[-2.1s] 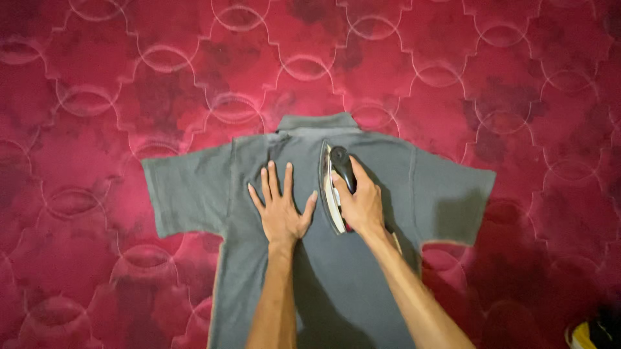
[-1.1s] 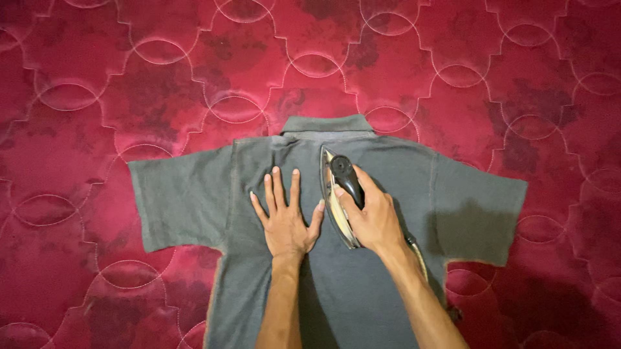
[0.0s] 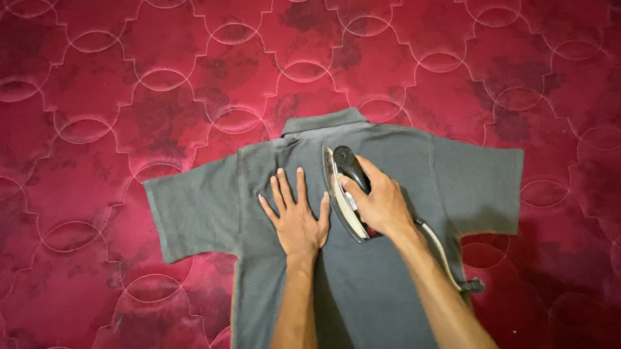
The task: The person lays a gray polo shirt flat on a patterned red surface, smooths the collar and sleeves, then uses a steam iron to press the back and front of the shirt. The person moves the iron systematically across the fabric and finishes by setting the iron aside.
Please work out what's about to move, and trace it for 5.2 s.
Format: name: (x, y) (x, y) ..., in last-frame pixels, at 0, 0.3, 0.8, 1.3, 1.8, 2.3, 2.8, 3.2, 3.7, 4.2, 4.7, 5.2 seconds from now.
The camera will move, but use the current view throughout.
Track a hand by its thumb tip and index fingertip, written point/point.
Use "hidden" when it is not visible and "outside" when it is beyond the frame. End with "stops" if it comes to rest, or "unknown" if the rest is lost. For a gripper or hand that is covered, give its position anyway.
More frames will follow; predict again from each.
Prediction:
black and silver clothes iron: (351, 192) (361, 188) (349, 194) (346, 205) (354, 220) (358, 234) (353, 234) (360, 233) (365, 233) (384, 231) (418, 230) (433, 232)
left hand: (325, 196)/(297, 169) (318, 195)/(297, 169) (321, 193)/(297, 167) (320, 194)/(296, 167) (317, 196)/(300, 169) (318, 229)/(306, 200) (327, 256)/(323, 225) (330, 258)/(330, 229) (331, 256)/(329, 228) (334, 254)/(329, 227) stops
right hand: (345, 178)/(355, 157) (350, 171)/(364, 153) (342, 183)/(353, 160) (342, 188)/(351, 166) (355, 200)/(369, 179) (358, 217)/(376, 187) (353, 219)/(370, 189) (359, 217)/(372, 188) (365, 218)/(374, 190) (388, 211)/(397, 186) (425, 209)/(433, 185) (441, 212)/(450, 190)

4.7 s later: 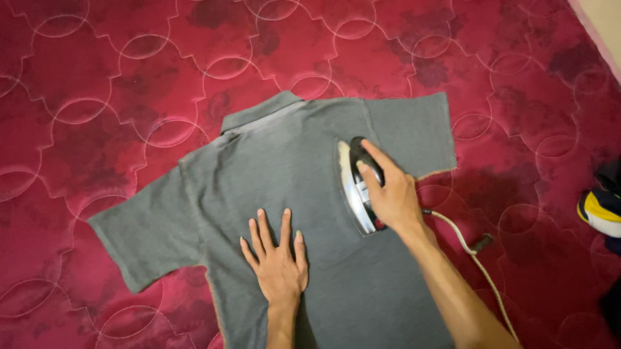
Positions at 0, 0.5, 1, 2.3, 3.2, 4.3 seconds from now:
black and silver clothes iron: (363, 186) (378, 185) (355, 205) (334, 252) (341, 263) (391, 252)
left hand: (298, 234)/(286, 210) (300, 232)/(287, 208) (301, 232)/(288, 207) (304, 243)/(284, 216) (332, 296)/(313, 265) (341, 309)/(328, 278)
right hand: (362, 164)/(365, 140) (379, 163)/(383, 140) (352, 190)/(353, 162) (328, 244)/(330, 205) (344, 264)/(345, 227) (392, 248)/(399, 217)

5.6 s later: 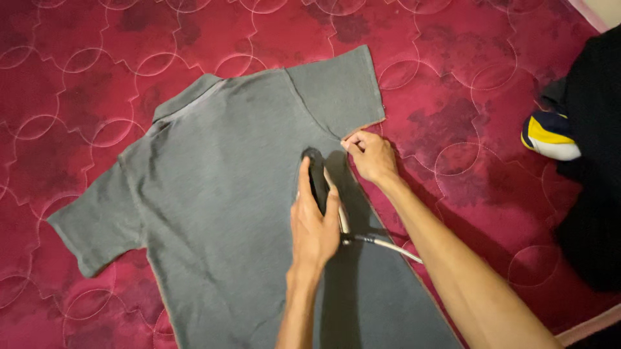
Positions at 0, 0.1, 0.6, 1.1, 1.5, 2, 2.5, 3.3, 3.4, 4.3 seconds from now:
black and silver clothes iron: (318, 198) (320, 185) (321, 196) (327, 181) (333, 182) (338, 193) (339, 198) (382, 239) (402, 241) (454, 255)
left hand: (332, 187)/(302, 155) (333, 176)/(304, 141) (328, 195)/(303, 157) (336, 176)/(314, 138) (344, 173)/(318, 139) (351, 185)/(324, 148) (353, 205)/(320, 172) (407, 338)/(376, 297) (416, 346)/(382, 303) (432, 319)/(426, 313)
right hand: (344, 140)/(349, 143) (345, 140)/(350, 143) (355, 191)/(364, 196) (360, 184)/(364, 187) (361, 185)/(364, 189) (361, 187)/(365, 191) (364, 180)/(366, 179) (381, 226)/(388, 235) (403, 233)/(411, 240) (457, 252)/(457, 249)

